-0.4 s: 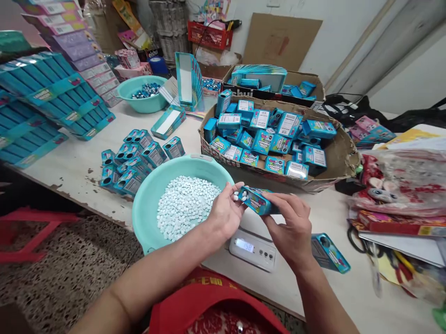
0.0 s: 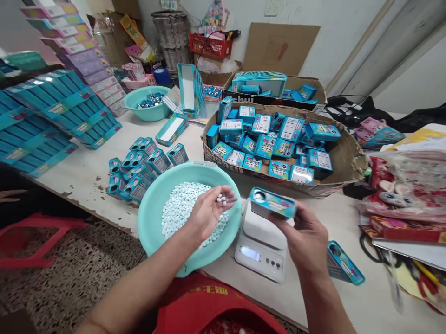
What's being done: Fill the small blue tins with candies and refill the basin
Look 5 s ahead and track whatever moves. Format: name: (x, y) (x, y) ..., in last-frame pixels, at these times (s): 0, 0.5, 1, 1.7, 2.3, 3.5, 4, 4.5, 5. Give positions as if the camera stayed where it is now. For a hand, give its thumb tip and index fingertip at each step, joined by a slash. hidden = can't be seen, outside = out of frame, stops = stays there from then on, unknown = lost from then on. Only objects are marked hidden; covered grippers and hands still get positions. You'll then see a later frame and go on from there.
small blue candy tin: (272, 205) (184, 146) (172, 156) (159, 166) (159, 166) hidden hidden hidden hidden
small blue candy tin: (344, 263) (344, 263) (329, 252) (279, 217) (279, 217) (207, 214) (248, 208) (276, 215) (275, 216)
left hand: (225, 191)/(229, 188) (190, 155)/(179, 142) unknown
right hand: (270, 212)/(278, 199) (313, 216)/(353, 201) (319, 244)/(336, 249) (319, 236)/(335, 229) (322, 247)/(330, 242) (203, 219)/(207, 206) (251, 217)/(260, 200) (281, 226)/(292, 213) (331, 251)/(339, 248)

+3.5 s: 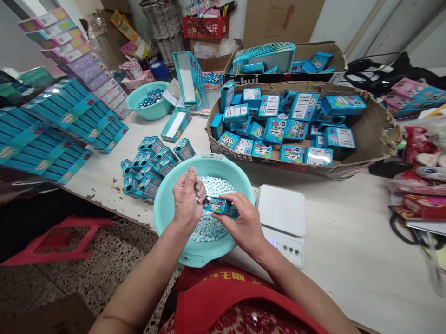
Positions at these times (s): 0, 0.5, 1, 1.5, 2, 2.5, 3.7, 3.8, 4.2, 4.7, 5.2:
small blue candy tin: (219, 206) (261, 196) (291, 202) (291, 202) (291, 202) (291, 203) (289, 209) stops
left hand: (194, 166)/(194, 184) (197, 194)/(192, 187) (201, 194)/(198, 192) (214, 202)/(210, 201) (217, 200)/(214, 198) (220, 190)/(220, 188) (202, 181)/(206, 188) (206, 181)/(210, 186) (229, 160)/(233, 175) (280, 155)/(279, 175) (297, 157)/(289, 174)
right hand: (215, 211)/(218, 198) (264, 206)/(273, 187) (298, 212)/(309, 198) (356, 235)/(365, 231) (340, 224)/(347, 214) (290, 207)/(301, 198) (288, 214)/(298, 205) (289, 215)/(299, 202) (331, 224)/(336, 215) (336, 236)/(341, 232) (333, 236)/(337, 231)

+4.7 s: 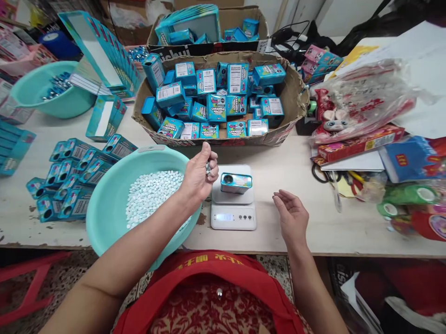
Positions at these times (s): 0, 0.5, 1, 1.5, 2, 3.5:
left hand: (208, 137)/(214, 157) (222, 136)/(224, 153) (226, 137)/(228, 152) (230, 137)/(230, 150) (229, 137)/(230, 150) (244, 177)/(243, 176)
right hand: (275, 197)/(279, 192) (273, 197)/(277, 192) (270, 197)/(274, 192) (269, 196)/(273, 192) (269, 196)/(273, 192) (258, 195)/(262, 189)

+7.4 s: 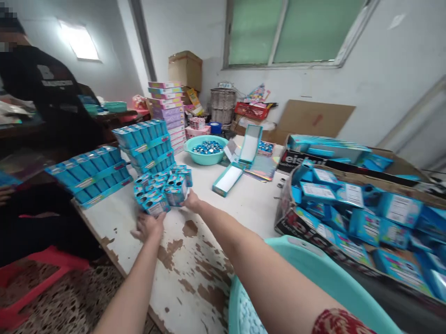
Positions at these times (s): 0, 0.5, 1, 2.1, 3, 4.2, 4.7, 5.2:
flat teal and white display box: (228, 179) (228, 179) hidden (223, 170) stops
left hand: (162, 210)/(138, 210) (217, 202)/(213, 195) unknown
right hand: (169, 209)/(178, 190) (347, 301)/(331, 265) outside outside unknown

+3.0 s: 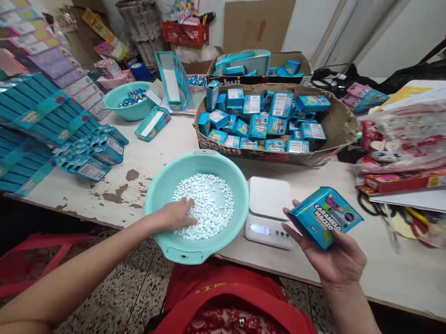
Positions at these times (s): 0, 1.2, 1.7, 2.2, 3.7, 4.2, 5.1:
small blue candy tin: (324, 216) (247, 294) (207, 258) (237, 214) (216, 192) (212, 194) (230, 191)
left hand: (194, 213)/(191, 203) (193, 207)/(194, 195) (225, 224)/(223, 219) (204, 181)/(204, 192) (206, 151)/(207, 160) (200, 154)/(205, 165) (214, 237)/(214, 234)
right hand: (331, 223)/(313, 201) (274, 294)/(251, 253) (209, 256)/(223, 241) (233, 215)/(242, 202) (210, 197)/(215, 183) (204, 199)/(211, 185) (224, 192)/(234, 188)

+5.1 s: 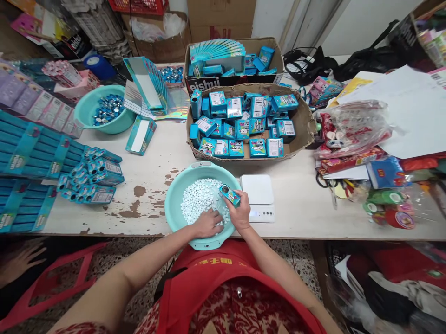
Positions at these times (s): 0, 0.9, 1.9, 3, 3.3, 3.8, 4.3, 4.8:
small blue candy tin: (230, 195) (212, 209) (219, 205) (228, 205) (266, 188) (268, 185) stops
left hand: (223, 227)/(222, 224) (198, 185)/(196, 188) (208, 180)/(207, 184) (201, 203)/(199, 197) (201, 206)/(195, 195) (209, 217)/(201, 208) unknown
right hand: (226, 197)/(233, 192) (210, 212)/(213, 203) (214, 209)/(219, 199) (227, 209)/(234, 199) (263, 189)/(272, 186) (215, 221)/(214, 214) (239, 184)/(237, 176) (231, 129)/(245, 121)

